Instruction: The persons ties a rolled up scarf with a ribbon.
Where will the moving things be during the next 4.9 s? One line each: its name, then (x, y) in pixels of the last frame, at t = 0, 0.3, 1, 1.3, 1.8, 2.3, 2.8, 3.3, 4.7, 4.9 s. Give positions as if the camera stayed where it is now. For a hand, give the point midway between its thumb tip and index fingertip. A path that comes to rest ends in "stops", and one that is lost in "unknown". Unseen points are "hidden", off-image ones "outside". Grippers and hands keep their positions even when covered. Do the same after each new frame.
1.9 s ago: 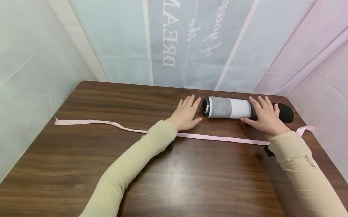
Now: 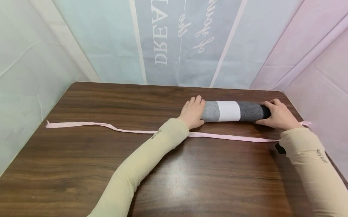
rolled gray, white and black scarf: (234, 112) (229, 113) (227, 114) (227, 115) (226, 115) (225, 113) (215, 112) (204, 111) (186, 116) (184, 116)
left hand: (207, 112) (201, 115) (199, 115) (197, 114) (197, 113) (195, 110) (184, 108) (172, 105) (156, 96) (158, 93)
right hand: (263, 114) (257, 116) (254, 116) (254, 117) (255, 117) (255, 115) (248, 115) (240, 117) (221, 133) (219, 138)

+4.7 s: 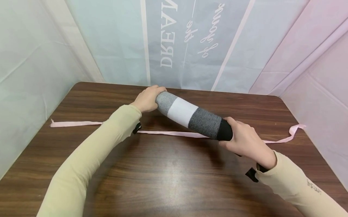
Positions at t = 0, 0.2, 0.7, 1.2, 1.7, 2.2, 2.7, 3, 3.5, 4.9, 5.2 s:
rolled gray, white and black scarf: (191, 116) (190, 117) (190, 119) (189, 121) (188, 122) (184, 125) (180, 127) (179, 127) (176, 130) (176, 133) (175, 134)
left hand: (162, 98) (164, 95) (167, 93) (169, 91) (173, 92) (176, 93) (179, 94) (181, 94) (180, 98) (175, 96) (170, 95)
right hand: (225, 133) (224, 138) (220, 145) (217, 149) (210, 155) (202, 164) (192, 168) (188, 168) (182, 169) (184, 174) (189, 166)

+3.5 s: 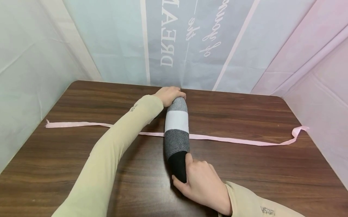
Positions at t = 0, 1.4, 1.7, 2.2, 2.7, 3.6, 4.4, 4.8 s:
left hand: (181, 98) (176, 96) (170, 95) (160, 100) (155, 106) (149, 121) (127, 131) (121, 134)
right hand: (183, 173) (184, 179) (191, 171) (201, 153) (211, 144) (226, 135) (238, 138) (241, 140)

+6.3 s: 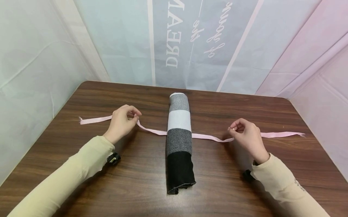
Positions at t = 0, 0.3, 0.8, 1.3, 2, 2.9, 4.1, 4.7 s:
pink ribbon: (164, 133) (164, 132) (164, 133) (163, 134) (163, 133) (179, 115) (181, 119) (183, 120)
left hand: (140, 116) (143, 111) (147, 107) (156, 106) (166, 106) (182, 113) (187, 116) (182, 117)
right hand: (235, 130) (231, 126) (227, 120) (217, 118) (206, 116) (187, 116) (185, 118) (192, 112)

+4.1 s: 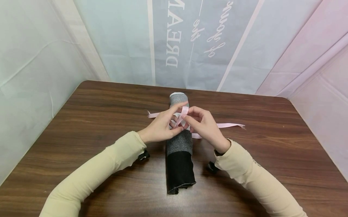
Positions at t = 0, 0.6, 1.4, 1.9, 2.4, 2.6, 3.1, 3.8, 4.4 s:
pink ribbon: (181, 118) (183, 119) (181, 122) (181, 122) (180, 123) stops
left hand: (188, 116) (182, 116) (164, 121) (157, 118) (155, 108) (154, 106) (145, 112) (132, 111) (126, 115)
right hand: (186, 117) (192, 112) (195, 112) (198, 114) (200, 113) (202, 113) (211, 111) (225, 111) (239, 113)

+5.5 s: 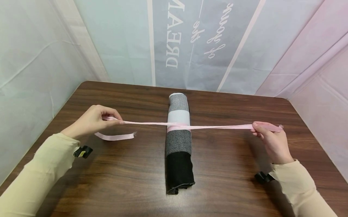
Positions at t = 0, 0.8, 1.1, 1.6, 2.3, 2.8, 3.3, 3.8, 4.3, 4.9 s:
left hand: (122, 124) (119, 127) (120, 127) (129, 127) (132, 123) (138, 124) (146, 127) (152, 130) stops
right hand: (258, 125) (256, 129) (257, 131) (252, 127) (266, 126) (268, 124) (252, 124) (234, 125) (217, 132) (213, 135)

